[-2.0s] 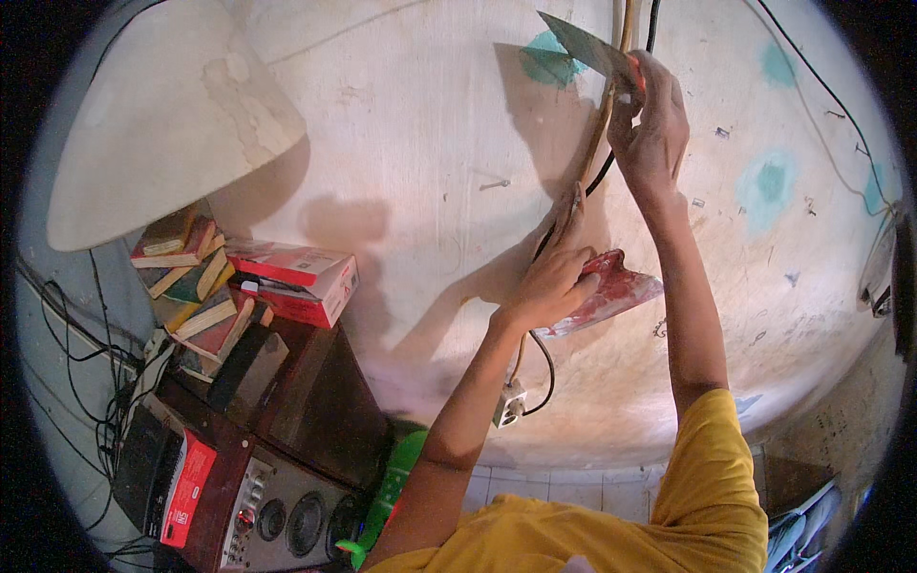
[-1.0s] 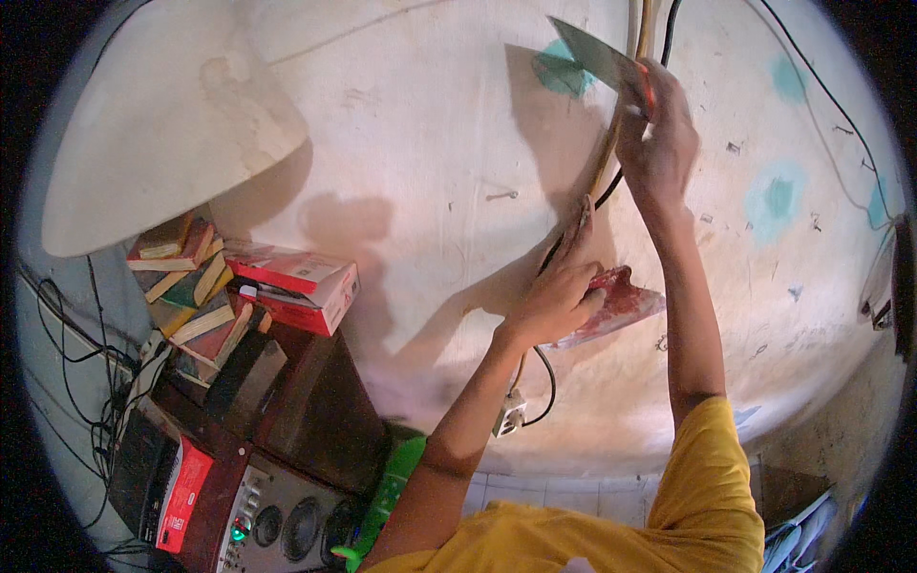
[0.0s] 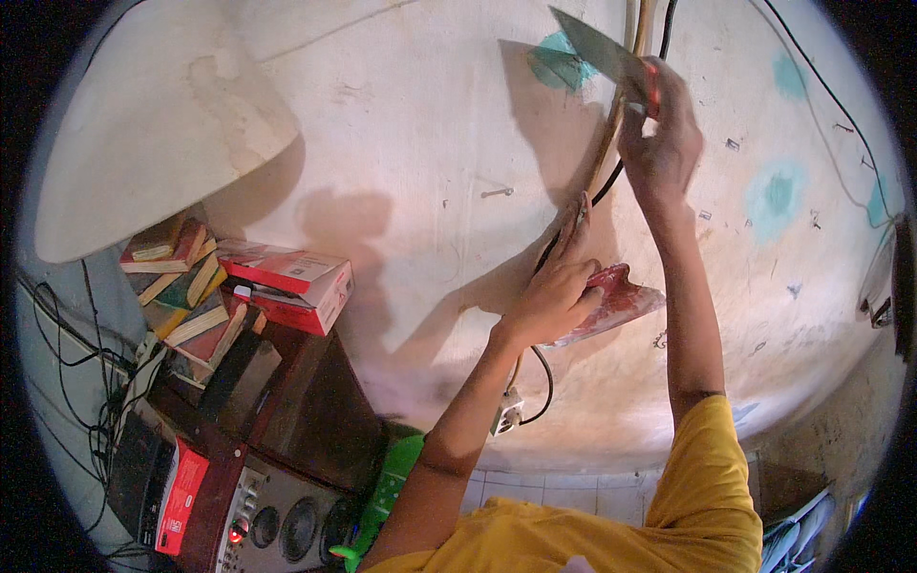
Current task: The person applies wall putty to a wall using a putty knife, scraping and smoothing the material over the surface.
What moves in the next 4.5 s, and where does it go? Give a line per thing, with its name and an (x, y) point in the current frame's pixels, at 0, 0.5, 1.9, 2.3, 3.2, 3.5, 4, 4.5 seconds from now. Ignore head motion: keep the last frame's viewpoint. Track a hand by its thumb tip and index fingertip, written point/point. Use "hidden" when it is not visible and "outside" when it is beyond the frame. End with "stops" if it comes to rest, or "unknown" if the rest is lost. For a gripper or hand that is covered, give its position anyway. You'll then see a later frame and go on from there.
metal putty scraper with orange grip: (610, 59) (605, 51) (632, 50) (562, 73) (594, 39) stops
right hand: (639, 93)/(646, 58) (634, 90)/(638, 51) (659, 53)/(666, 6) (602, 90)/(553, 18) (626, 48)/outside (634, 35)/outside (631, 34)/outside (630, 31)/outside

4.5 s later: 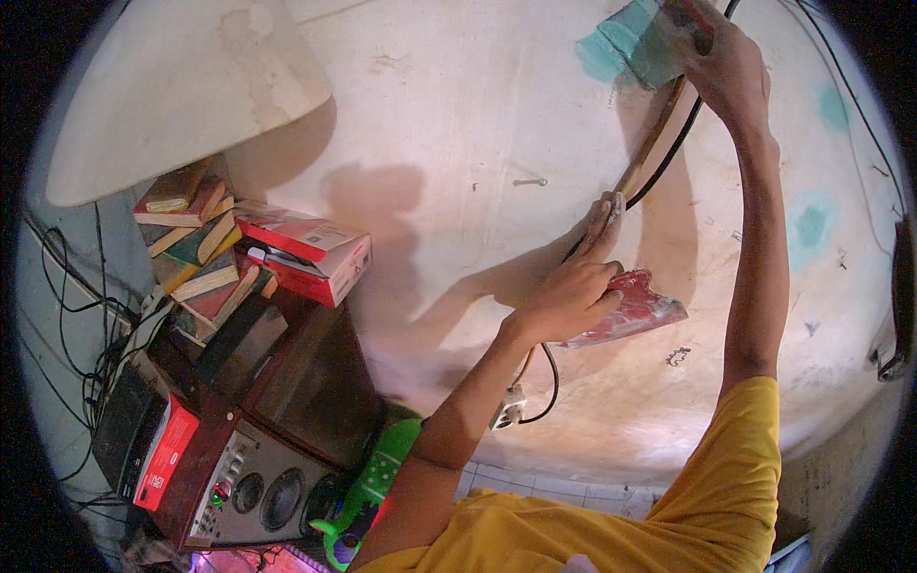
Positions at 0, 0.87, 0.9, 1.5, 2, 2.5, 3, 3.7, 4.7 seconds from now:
metal putty scraper with orange grip: (656, 36) (665, 36) (673, 36) (786, 74) (620, 336) (515, 393) (539, 342) (526, 416) (681, 31)
wide red putty-stained scraper: (626, 308) (630, 309) (634, 310) (633, 317) (511, 385) (451, 431) (434, 437) (418, 433) (628, 347)
left hand: (620, 294)/(607, 282) (616, 295)/(600, 285) (618, 296)/(602, 287) (613, 298)/(602, 288) (463, 355)/(471, 338) (402, 408)/(405, 384) (416, 426)/(418, 401) (394, 419)/(406, 402) (620, 313)/(627, 269)
right hand: (692, 40)/outside (703, 33)/outside (708, 33)/outside (791, 109)/(837, 90) (643, 335)/(643, 295) (539, 383)/(519, 356) (563, 357)/(559, 327) (554, 418)/(538, 402) (714, 28)/outside

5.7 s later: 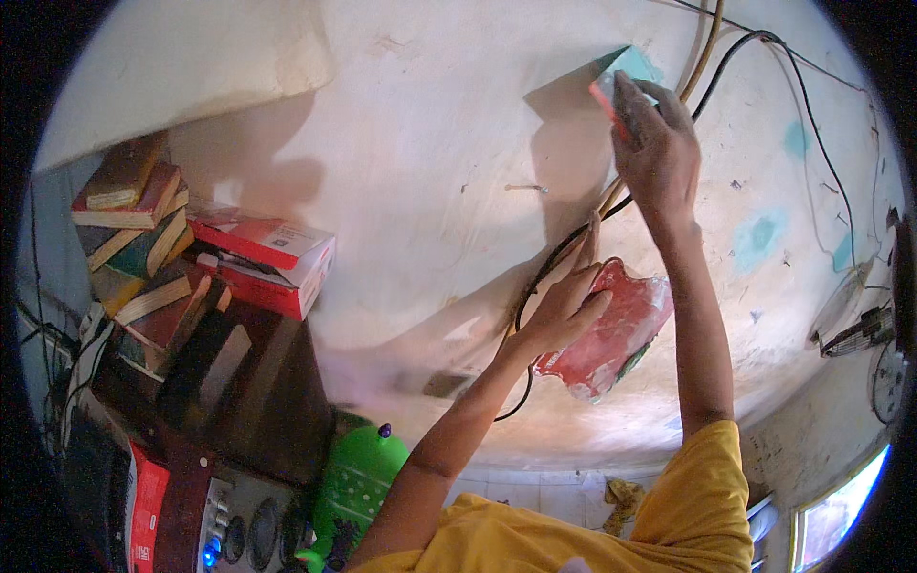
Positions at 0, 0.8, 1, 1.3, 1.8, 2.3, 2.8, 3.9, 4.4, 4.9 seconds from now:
metal putty scraper with orange grip: (628, 86) (708, 87) (683, 85) (681, 59) (661, 67) (689, 75) (692, 64) (716, 85) (713, 87) (714, 171)
left hand: (604, 304)/(601, 270) (608, 295)/(606, 261) (606, 293)/(606, 264) (607, 300)/(601, 241) (604, 302)/(596, 253) (605, 301)/(600, 261) (607, 297)/(605, 260) (603, 294)/(599, 265) (606, 298)/(602, 278) (614, 293)/(607, 266)
right hand: (624, 120)/(618, 74) (723, 99)/(733, 63) (705, 90)/(701, 48) (710, 65)/(704, 28) (701, 69)/(699, 27) (719, 90)/(729, 55) (717, 79)/(735, 38) (730, 93)/(752, 62) (728, 94)/(750, 64) (733, 177)/(752, 141)

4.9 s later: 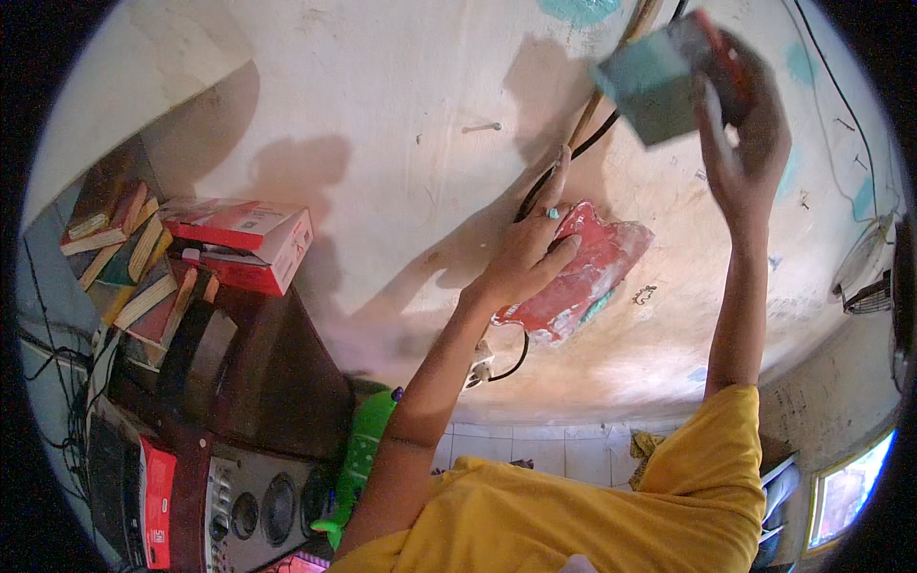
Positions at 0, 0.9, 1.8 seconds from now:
metal putty scraper with orange grip: (671, 79) (573, 299) (563, 347)
wide red putty-stained scraper: (577, 272) (520, 400) (525, 424)
left hand: (579, 235)/(571, 205) (543, 366)/(525, 360) (549, 389)/(529, 389)
right hand: (697, 83)/(713, 37) (581, 286)/(567, 261) (574, 332)/(562, 320)

